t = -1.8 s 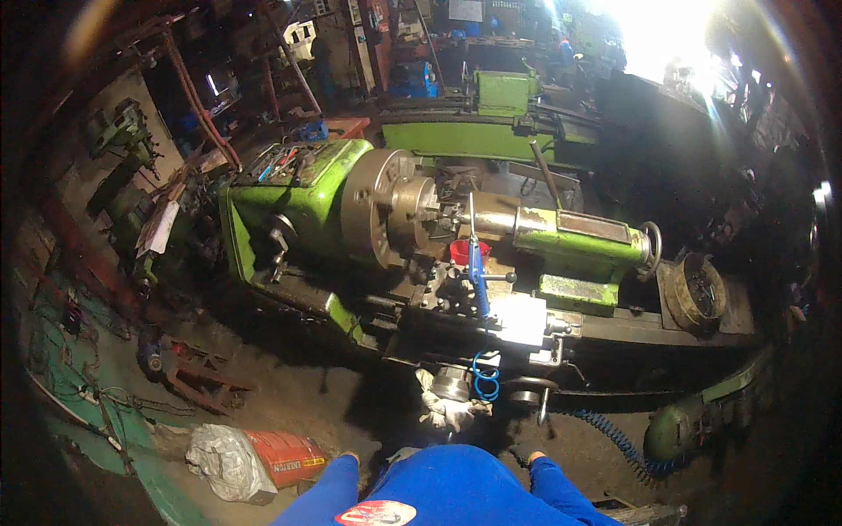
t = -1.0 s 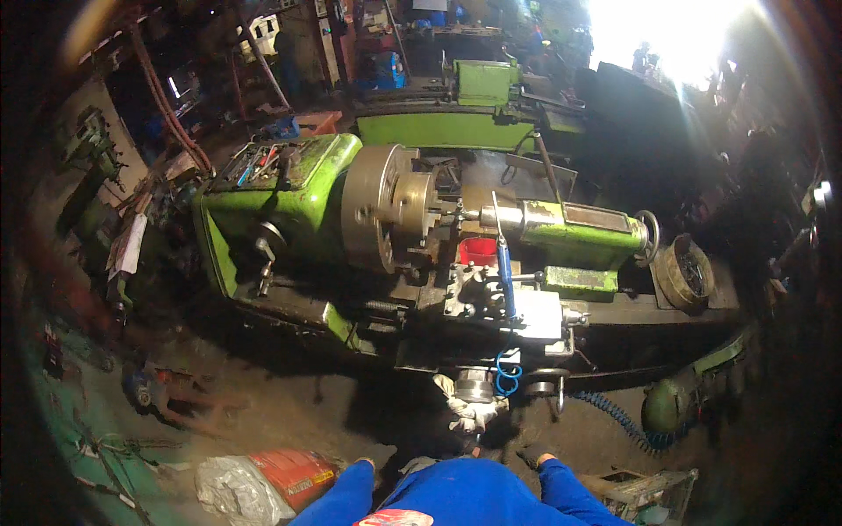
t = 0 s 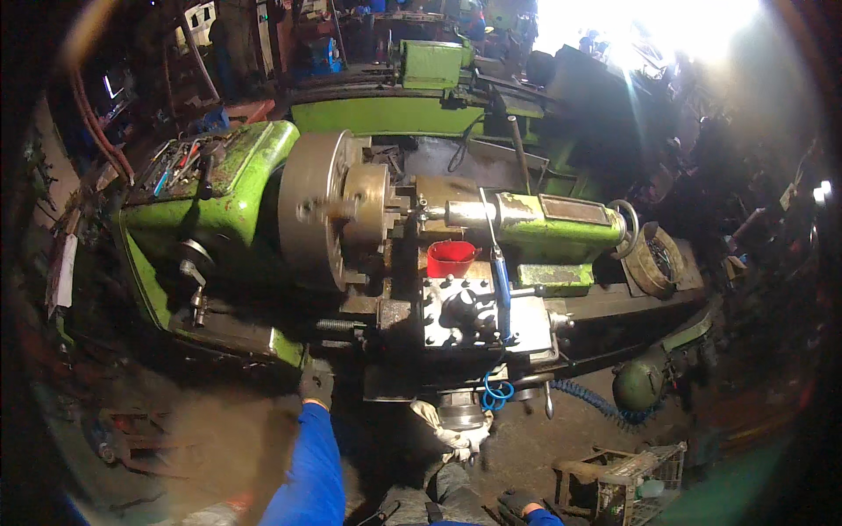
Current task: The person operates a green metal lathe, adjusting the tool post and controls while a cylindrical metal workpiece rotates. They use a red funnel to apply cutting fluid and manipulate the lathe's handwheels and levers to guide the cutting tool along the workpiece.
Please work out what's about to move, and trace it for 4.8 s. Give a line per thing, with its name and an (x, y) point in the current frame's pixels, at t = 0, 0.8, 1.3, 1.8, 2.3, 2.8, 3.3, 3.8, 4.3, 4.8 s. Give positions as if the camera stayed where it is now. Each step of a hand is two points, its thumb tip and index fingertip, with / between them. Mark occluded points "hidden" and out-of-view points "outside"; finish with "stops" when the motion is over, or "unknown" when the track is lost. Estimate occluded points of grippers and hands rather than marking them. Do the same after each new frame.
bent metal control lever with black knob: (307, 360) (307, 361) (315, 378) stops
left hand: (325, 373)/(323, 377) (321, 378)/(312, 372) (360, 425)/(347, 417) (417, 371)/(408, 352) (455, 392)/(446, 374) (370, 466)/(360, 459) (373, 478)/(366, 477) (366, 482)/(362, 477) (374, 511)/(370, 498) (374, 468)/(368, 466)
right hand: (500, 498)/(503, 495) (503, 493)/(505, 491) (503, 475)/(506, 471) (262, 411)/(253, 390) outside (534, 410)/(517, 408) (548, 350)/(542, 356) (539, 270)/(542, 260) (471, 264)/(462, 256) (461, 259)/(454, 255)

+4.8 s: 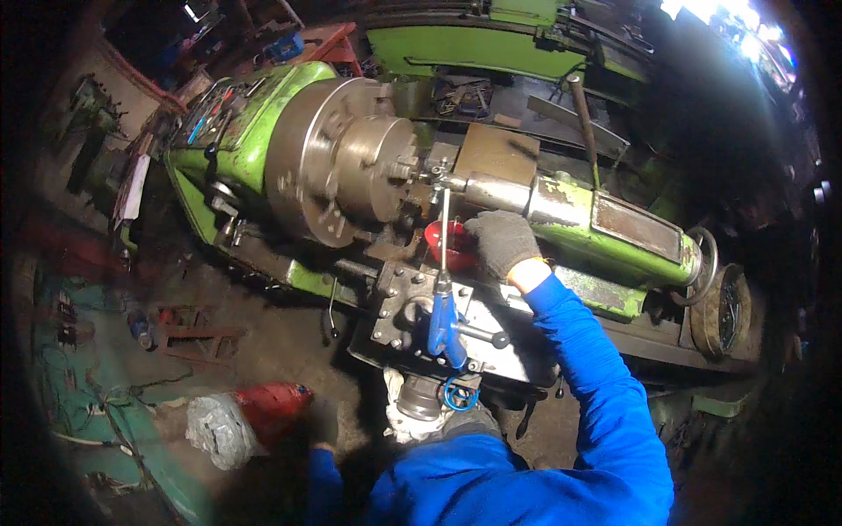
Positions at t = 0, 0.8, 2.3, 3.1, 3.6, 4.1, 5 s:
thin oil brush: (457, 234) hidden (467, 246) (468, 166) (447, 164) (436, 167) (439, 166)
left hand: (339, 405)/(336, 401) (439, 228)/(438, 228) (432, 230)/(433, 230) (441, 305)/(430, 290) (442, 300)/(428, 295) (446, 317)/(439, 297) (445, 308)/(438, 297)
right hand: (480, 242)/(475, 234) (479, 239)/(478, 234) (492, 232)/(486, 231) (496, 159)/(495, 151) (473, 154)/(472, 144) (460, 153)/(460, 146) (460, 153)/(460, 147)

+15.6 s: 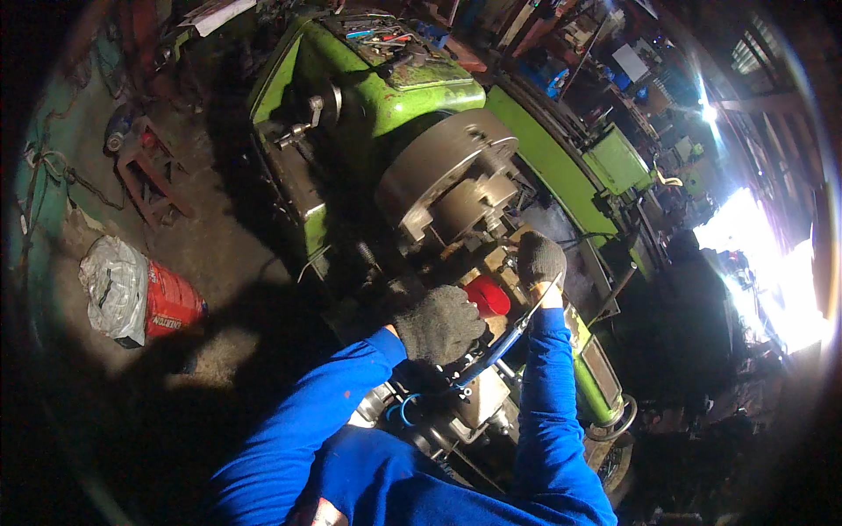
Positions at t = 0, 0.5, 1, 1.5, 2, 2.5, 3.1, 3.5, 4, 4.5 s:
thin oil brush: (509, 241) (507, 237) (512, 236) (518, 237) (512, 242) (503, 240) (497, 244) (499, 245) (510, 237) (538, 267)
right hand: (522, 245)/(523, 242) (522, 245)/(522, 243) (526, 245)/(527, 243) (533, 235)/(534, 231) (526, 241)/(529, 240) (518, 254)/(517, 248) (508, 267)/(507, 252) (509, 268)/(511, 257) (523, 244)/(523, 242) (558, 279)/(560, 268)

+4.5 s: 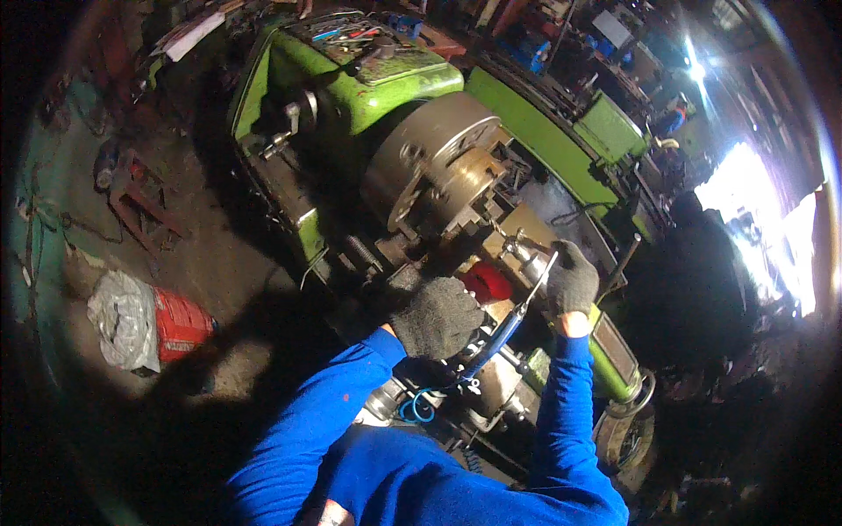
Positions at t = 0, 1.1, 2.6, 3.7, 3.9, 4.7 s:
thin oil brush: (534, 246) (495, 284) stops
green lathe tailstock: (605, 351) (580, 351) (597, 355) (605, 367) stops
blue air blow gun: (495, 342) (495, 342) (495, 342) (515, 362) (512, 360) (530, 387)
bent metal control lever with black knob: (309, 268) (309, 268) (309, 268) (318, 244) (322, 254) (306, 282)
left hand: (469, 329)/(470, 323) (453, 347)/(472, 302) (427, 334)/(433, 313) (321, 246)/(319, 257) (320, 261)/(318, 269) (302, 309)/(306, 305)
right hand: (556, 256)/(558, 244) (645, 391)/(646, 400) (610, 373)/(618, 368) (553, 359)/(555, 368) (553, 357)/(556, 368) (569, 383)/(566, 384)

